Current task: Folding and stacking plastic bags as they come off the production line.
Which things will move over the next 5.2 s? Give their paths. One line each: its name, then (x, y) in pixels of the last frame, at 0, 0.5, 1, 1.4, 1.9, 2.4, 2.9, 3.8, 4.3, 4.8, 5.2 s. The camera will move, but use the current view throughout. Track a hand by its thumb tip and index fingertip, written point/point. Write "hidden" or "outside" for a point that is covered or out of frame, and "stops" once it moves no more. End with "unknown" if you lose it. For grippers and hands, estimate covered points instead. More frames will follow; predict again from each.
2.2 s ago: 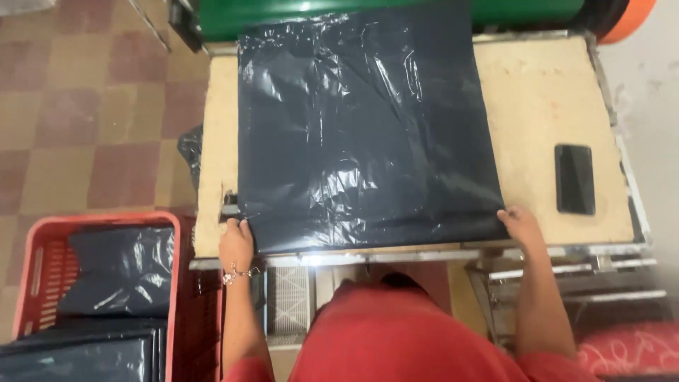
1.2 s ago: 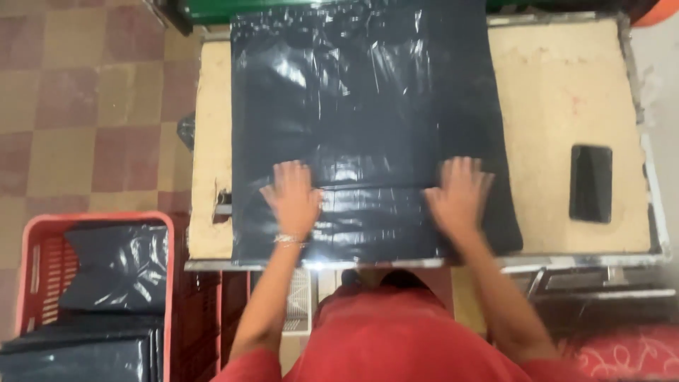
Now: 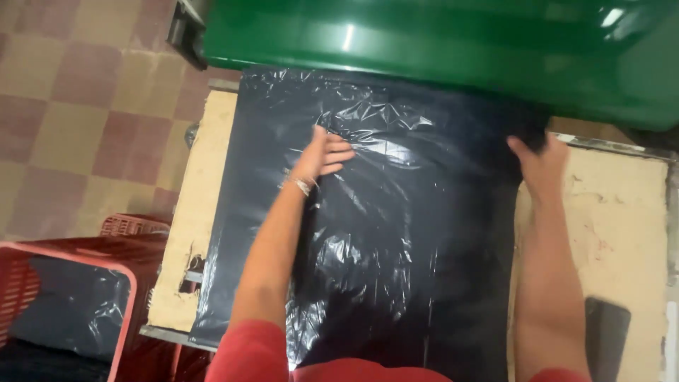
black plastic bag: (371, 218) (357, 259) (353, 259) (361, 265) (331, 270) (340, 259) (352, 255) (353, 251) (380, 315) (415, 289) (424, 306)
left hand: (316, 126)/(342, 139) (218, 149)/(224, 148) (337, 188)/(333, 160) (248, 150)/(256, 144) (162, 226)/(180, 220) (299, 296)/(291, 267) (299, 238)/(285, 213) (257, 275)/(265, 266) (341, 283)/(347, 283) (335, 291)/(333, 293) (362, 312)/(351, 303)
right hand: (511, 142)/(523, 134) (509, 236)/(494, 231) (393, 206)/(399, 173) (494, 188)/(498, 180) (551, 285)/(546, 280) (404, 316)/(406, 304) (409, 264)/(435, 243) (323, 307)/(320, 280) (350, 369)/(351, 359) (405, 349)/(407, 338) (440, 349)/(440, 350)

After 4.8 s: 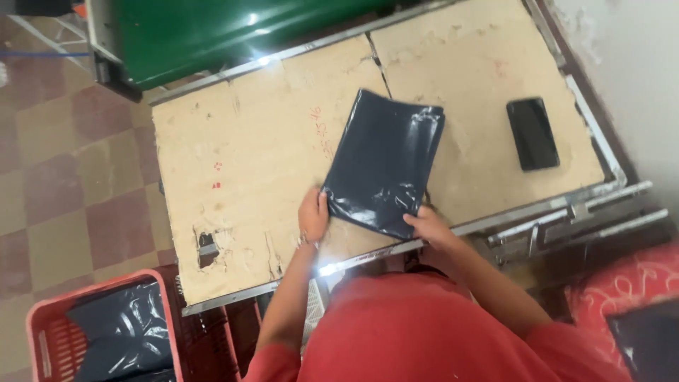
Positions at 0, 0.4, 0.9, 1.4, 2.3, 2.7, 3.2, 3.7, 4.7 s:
black plastic bag: (384, 162) (397, 171) (408, 176) (103, 298) (150, 314) (136, 311) (120, 330) (127, 334) (129, 331)
left hand: (322, 193)/(324, 198) (350, 196)/(341, 198) (377, 153)/(371, 146) (123, 359)/(103, 364) (93, 364)/(95, 361) (83, 371)/(90, 373) (110, 307)/(74, 327) (141, 287)/(113, 301) (330, 174)/(333, 174)
right hand: (402, 215)/(403, 211) (429, 201)/(433, 207) (438, 184)/(442, 168) (362, 214)/(353, 197) (290, 231)/(291, 214) (282, 233)/(284, 216) (299, 228)/(302, 208) (337, 220)/(340, 200) (415, 153)/(428, 123)

